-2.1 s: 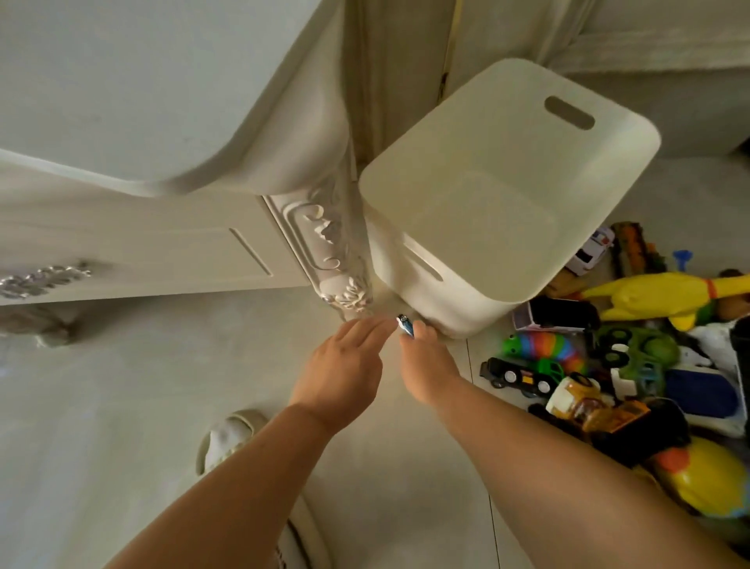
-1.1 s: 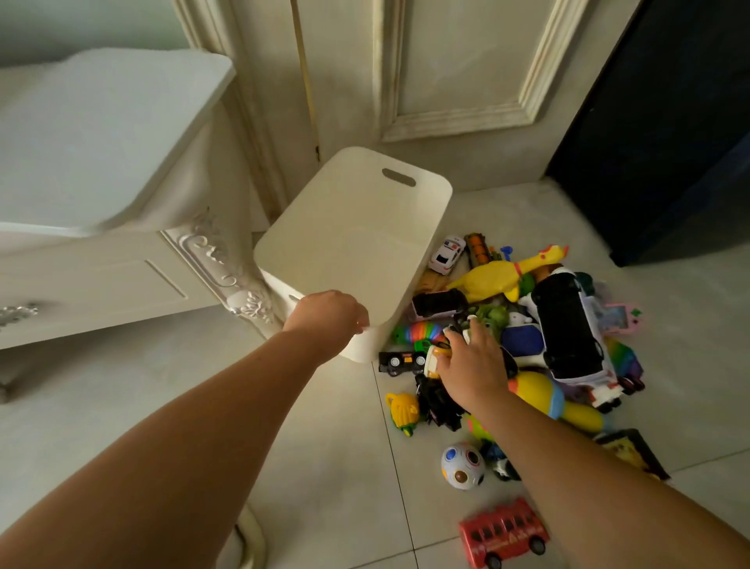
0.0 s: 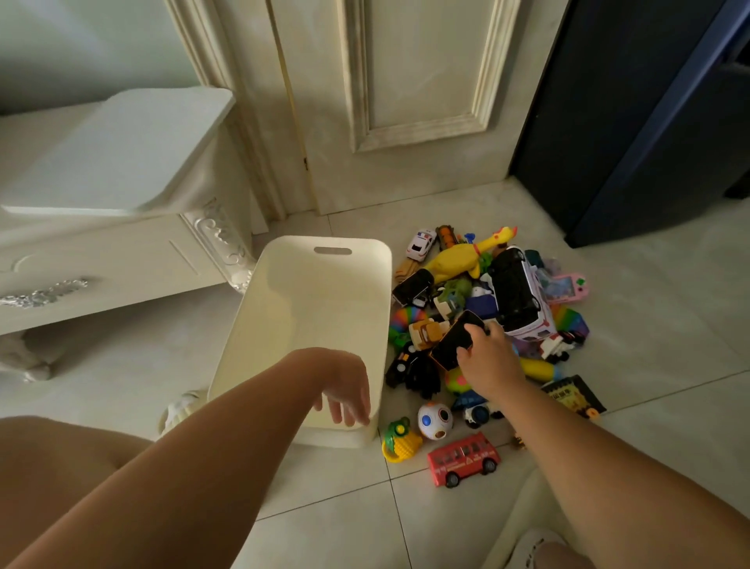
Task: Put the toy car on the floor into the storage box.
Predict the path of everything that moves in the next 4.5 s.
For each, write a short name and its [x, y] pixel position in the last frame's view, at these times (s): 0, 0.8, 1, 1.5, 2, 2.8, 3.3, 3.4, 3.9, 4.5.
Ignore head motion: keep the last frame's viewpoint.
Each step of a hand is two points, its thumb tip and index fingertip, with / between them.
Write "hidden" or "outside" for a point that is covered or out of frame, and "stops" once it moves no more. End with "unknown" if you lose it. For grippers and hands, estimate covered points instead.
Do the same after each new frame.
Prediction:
white toy ambulance: [518, 293] [516, 294] [519, 290] [429, 253] [315, 322] [345, 303] [339, 302] stops
orange toy school bus: [458, 339] [458, 339] [458, 339] [458, 339] [458, 339] [458, 339] [458, 339] [458, 339] [469, 332] [468, 325]
left hand: [366, 417]/[363, 413] [458, 310]/[463, 309] [465, 306]/[466, 302] [411, 248]/[419, 250] [309, 301]/[320, 310] [329, 286]/[330, 289] [463, 322]/[461, 302] [472, 336]/[462, 308] [469, 337]/[452, 302] [478, 337]/[458, 301]
right hand: [460, 344]/[469, 321] [506, 308]/[534, 294] [520, 297]/[535, 288] [465, 244]/[428, 260] [440, 264]/[427, 278] [477, 292]/[470, 298] [503, 332]/[502, 321] [506, 332]/[503, 319] [512, 320]/[513, 310] [535, 387]/[594, 391]

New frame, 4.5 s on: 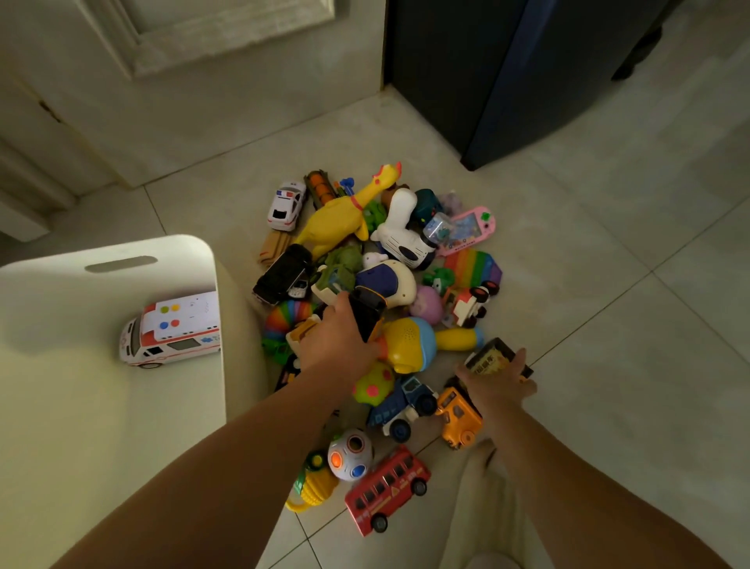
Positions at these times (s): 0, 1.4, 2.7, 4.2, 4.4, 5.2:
orange toy school bus: [364, 314] outside [217, 410] [233, 396] stops
orange and black toy truck: [480, 395] [170, 447] [153, 529] stops
red toy bus: [387, 490] [387, 490] [387, 490] [406, 468] [406, 474] [358, 450]
blue toy dump truck: [402, 407] [402, 407] [402, 407] [397, 404] [398, 410] [351, 351]
left hand: [376, 336]/[342, 289] outside [216, 393]/[228, 395] [395, 499]/[378, 449] [406, 507]/[380, 462] [369, 499]/[360, 462]
right hand: [456, 366]/[518, 351] [107, 475]/[149, 401] [149, 354]/[145, 308] [386, 430]/[419, 380] [385, 436]/[424, 378] [346, 319]/[323, 319]

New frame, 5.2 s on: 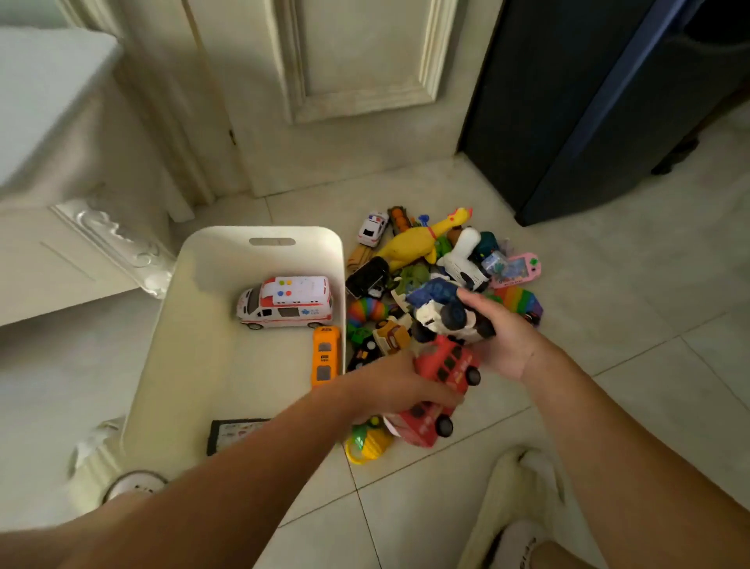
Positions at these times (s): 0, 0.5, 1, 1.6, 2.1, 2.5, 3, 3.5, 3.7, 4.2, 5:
red toy bus: [434, 389] [236, 357] [266, 346] [257, 348] [254, 355] stops
blue toy dump truck: [446, 311] [278, 329] [297, 340] [280, 350] [290, 347] stops
yellow and white toy construction truck: [391, 336] [391, 336] [391, 336] [391, 336] [391, 336] [396, 331] [395, 324] [389, 283] [354, 256] [228, 274] [168, 293]
green toy mixer truck: [409, 283] [409, 283] [409, 283] [409, 283] [409, 283] [409, 283] [409, 283] [409, 283] [409, 279] [336, 209] [214, 367]
left hand: [456, 397]/[446, 381] [246, 351]/[224, 352] [273, 351]/[253, 347] [257, 321]/[252, 310] [370, 281]/[386, 261] [386, 306]/[386, 301] [397, 292]/[394, 307] [386, 256]/[396, 261] [347, 235]/[365, 242] [215, 248]/[243, 254] [150, 269]/[177, 269]
right hand: [448, 288]/[428, 289] [281, 315]/[287, 320] [283, 350]/[291, 342] [283, 336]/[276, 312] [437, 276]/[428, 260] [400, 315]/[410, 330] [397, 299]/[394, 315] [393, 275]/[405, 277] [401, 286]/[410, 286] [342, 192]/[347, 202] [213, 367]/[222, 364]

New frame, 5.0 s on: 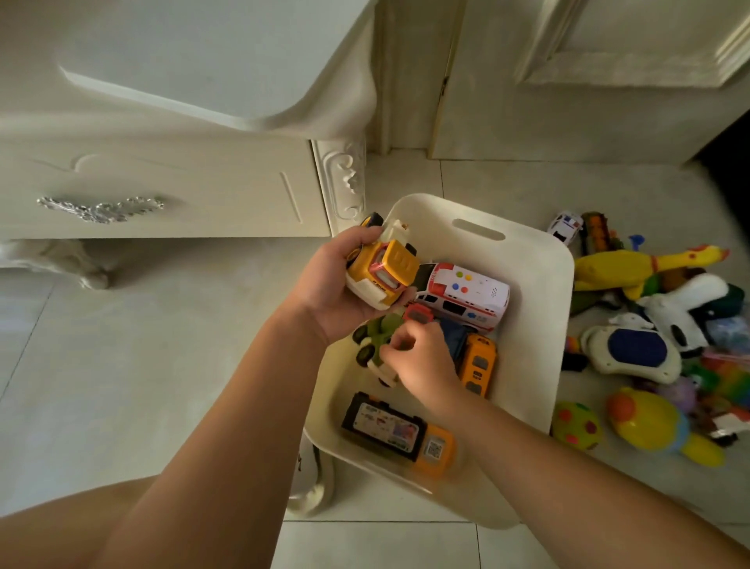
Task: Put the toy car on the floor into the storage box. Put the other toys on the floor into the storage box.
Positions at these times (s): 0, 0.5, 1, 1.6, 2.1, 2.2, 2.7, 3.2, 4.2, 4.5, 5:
yellow and white toy construction truck: [382, 265] [389, 276] [403, 282] [402, 297] [406, 305] [407, 306] [402, 308] [405, 316] [444, 415] [448, 419] [448, 419]
green toy mixer truck: [379, 345] [386, 363] [393, 381] [386, 386] [370, 382] [370, 383] [372, 375] [379, 378] [398, 383] stops
left hand: [386, 238]/[402, 243] [391, 254]/[405, 258] [408, 260]/[416, 260] [410, 277]/[412, 280] [414, 285]/[418, 286] [415, 285]/[420, 287] [408, 287]/[411, 288] [413, 297]/[415, 300] [397, 427]/[401, 424] [410, 394]/[404, 401] [651, 313]/[663, 293]
right hand: [383, 348]/[393, 348] [387, 317]/[395, 327] [421, 386]/[403, 351] [408, 385]/[397, 351] [405, 416]/[386, 361] [404, 415]/[386, 363] [403, 402]/[390, 365] [402, 408]/[394, 374] [460, 425]/[449, 389] [459, 397]/[448, 381] [697, 318]/[675, 298]

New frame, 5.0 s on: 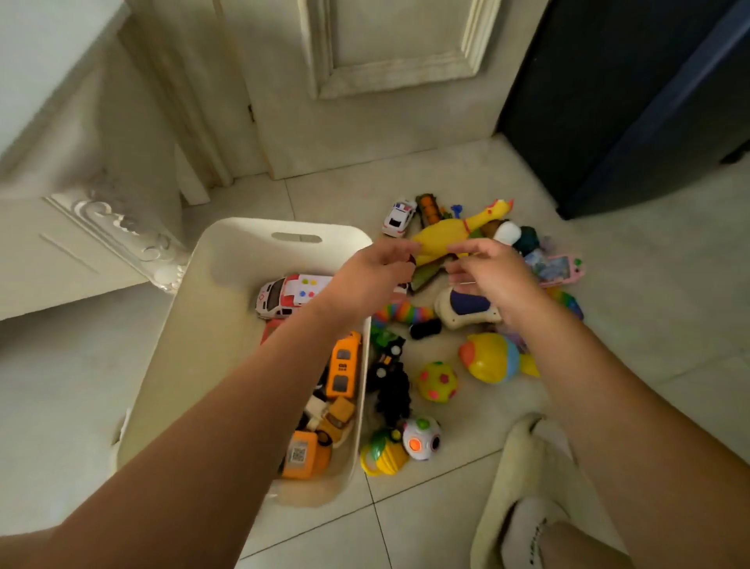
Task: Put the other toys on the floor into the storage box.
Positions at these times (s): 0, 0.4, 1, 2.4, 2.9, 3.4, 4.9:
white bunny toy with blue panel: [468, 304] [469, 300] [458, 291] [243, 342] stops
yellow and blue toy microphone: [498, 359] [498, 359] [498, 359] [498, 359] [498, 359] [498, 359] [453, 322]
red and white toy truck: [559, 336] [559, 336] [559, 336] [559, 336] [559, 336] hidden [535, 374]
left hand: [412, 271]/[422, 251] [426, 305]/[413, 296] [447, 282]/[427, 266] [244, 381]/[249, 385] [254, 312]/[269, 308] [448, 296]/[460, 292] [472, 332]/[454, 318]
right hand: [465, 263]/[446, 252] [475, 299]/[499, 286] [464, 287]/[476, 278] [236, 352]/[250, 336] [287, 276]/[274, 265] [495, 286]/[489, 272] [516, 379]/[555, 359]

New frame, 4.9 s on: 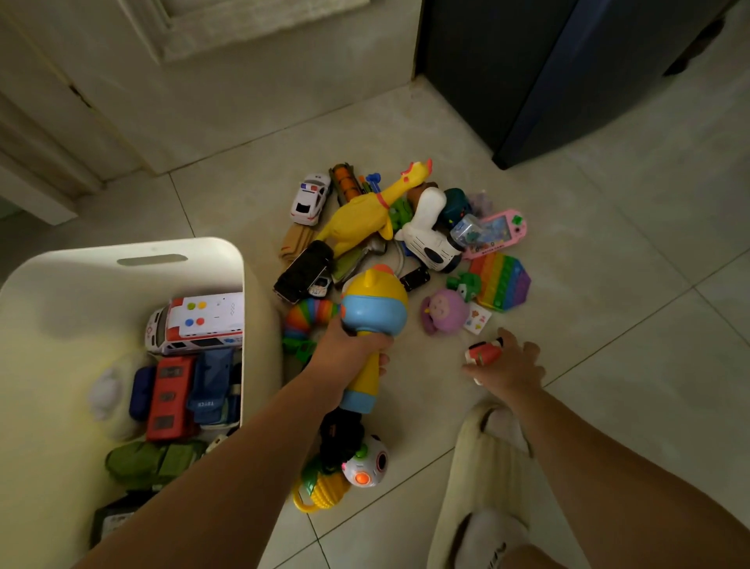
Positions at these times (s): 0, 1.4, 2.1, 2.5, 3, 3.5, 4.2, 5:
yellow and blue toy microphone: [370, 328] [120, 409] [131, 372] [120, 349] [126, 359] stops
red and white toy truck: [484, 354] [229, 344] [245, 388] stops
black toy motorcycle: [340, 436] [340, 436] [340, 436] [340, 436] [340, 436] [340, 436] [374, 400] [400, 335]
black toy car with orange markings: hidden hidden hidden hidden [303, 385] [303, 385] [297, 377] [350, 367]
left hand: [390, 339]/[373, 322] [130, 427]/[114, 395] [109, 432]/[94, 399] [123, 428]/[120, 373] [188, 381]/[214, 345] unknown
right hand: [460, 368]/[502, 336] [216, 396]/[202, 351] [83, 361]/[146, 331] [98, 341]/[152, 298] [257, 278]/[233, 273] [356, 431]/[365, 400] [388, 412]/[367, 392] [381, 324]/[371, 327]

